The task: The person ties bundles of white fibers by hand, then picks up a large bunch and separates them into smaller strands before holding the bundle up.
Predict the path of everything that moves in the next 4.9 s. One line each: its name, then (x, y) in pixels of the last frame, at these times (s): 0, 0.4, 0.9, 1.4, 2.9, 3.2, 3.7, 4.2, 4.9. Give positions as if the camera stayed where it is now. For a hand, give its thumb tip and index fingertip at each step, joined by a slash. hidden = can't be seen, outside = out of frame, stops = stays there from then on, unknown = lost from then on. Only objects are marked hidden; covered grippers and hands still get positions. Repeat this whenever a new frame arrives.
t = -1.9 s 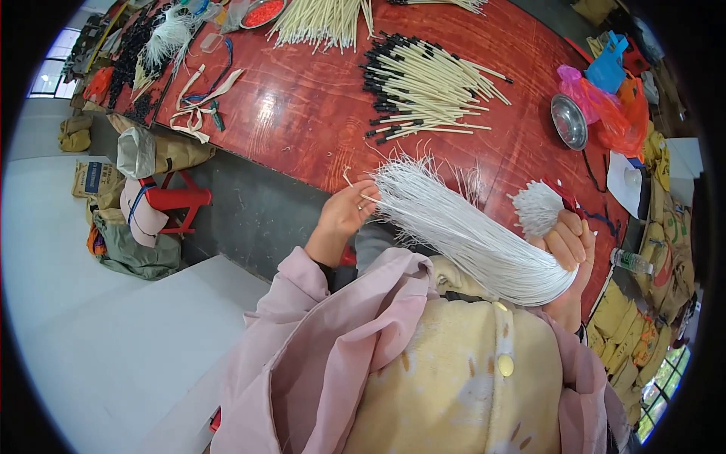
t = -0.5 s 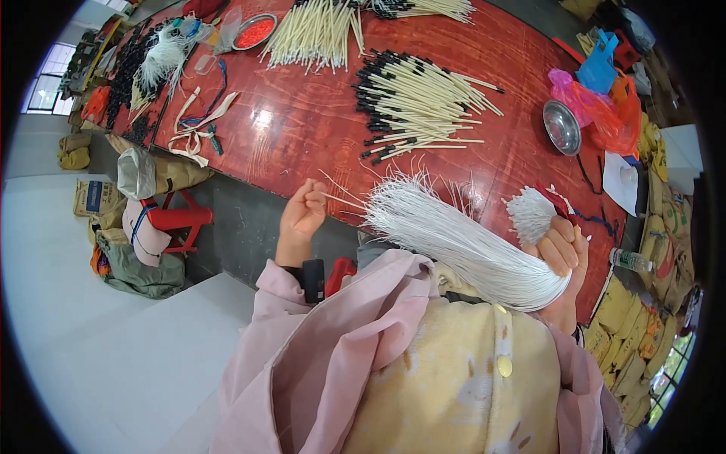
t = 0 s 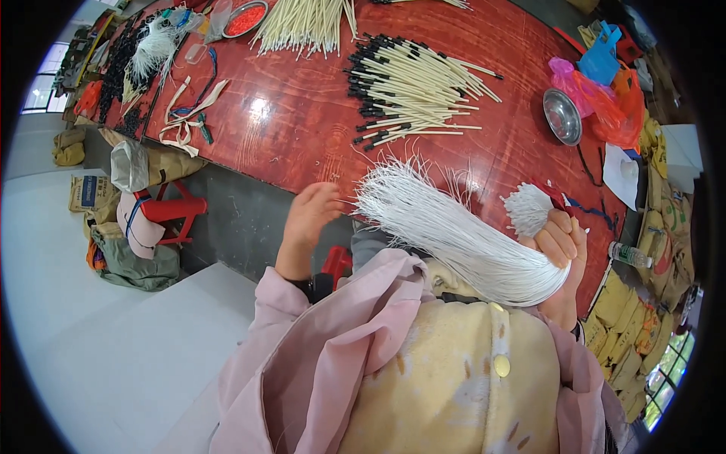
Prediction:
bundle of white fibers: (476, 250) (484, 253) (463, 253) (455, 253) (462, 264) (461, 260) (457, 255) stops
left hand: (327, 189)/(334, 187) (463, 197)/(481, 200) (332, 166)/(343, 155) (317, 181)/(320, 170) (415, 203)/(427, 203) (388, 185)/(388, 182) (340, 168)/(333, 142) (338, 160)/(341, 158) (334, 189)/(338, 182)
right hand: (575, 216)/(573, 231) (549, 190)/(549, 211) (564, 226)/(560, 242) (561, 236)/(557, 253) (561, 245)/(556, 261) (564, 254)/(557, 268) (554, 249)/(547, 264) (556, 248)/(550, 261) (558, 245)/(552, 258)

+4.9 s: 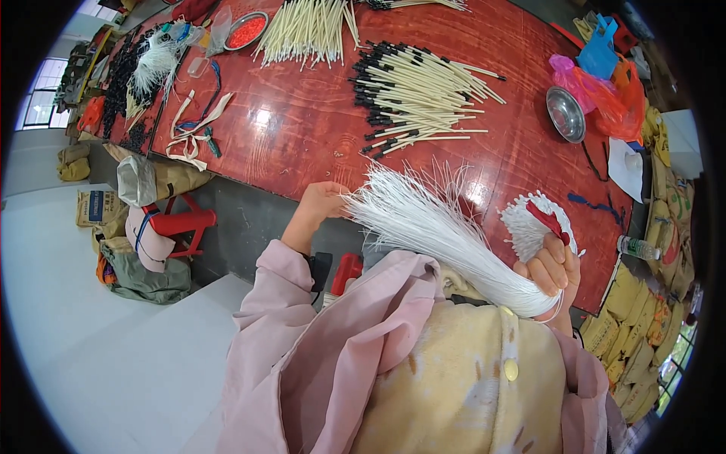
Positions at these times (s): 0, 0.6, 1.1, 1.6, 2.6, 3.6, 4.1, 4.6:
left hand: (346, 198)/(349, 191) (347, 210)/(350, 203) (313, 205)/(317, 204) (321, 190)/(325, 193) (361, 200)/(367, 200) (344, 186)/(340, 180) (329, 193)/(329, 195) (303, 198)/(309, 199)
right hand: (569, 244)/(563, 258) (571, 243)/(565, 257) (574, 242)/(569, 256) (570, 242)/(566, 255) (564, 247)/(558, 260) (569, 259)/(561, 276) (572, 256)/(565, 270) (572, 254)/(564, 266)

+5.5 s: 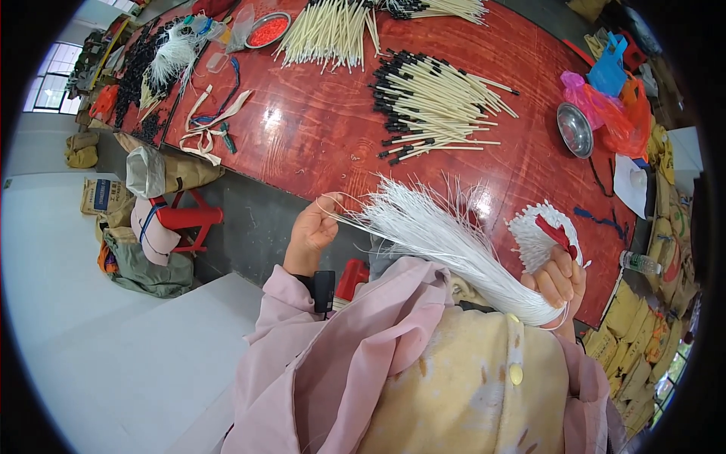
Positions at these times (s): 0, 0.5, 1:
left hand: (330, 196)/(337, 195) (354, 216)/(355, 211) (343, 208)/(343, 212)

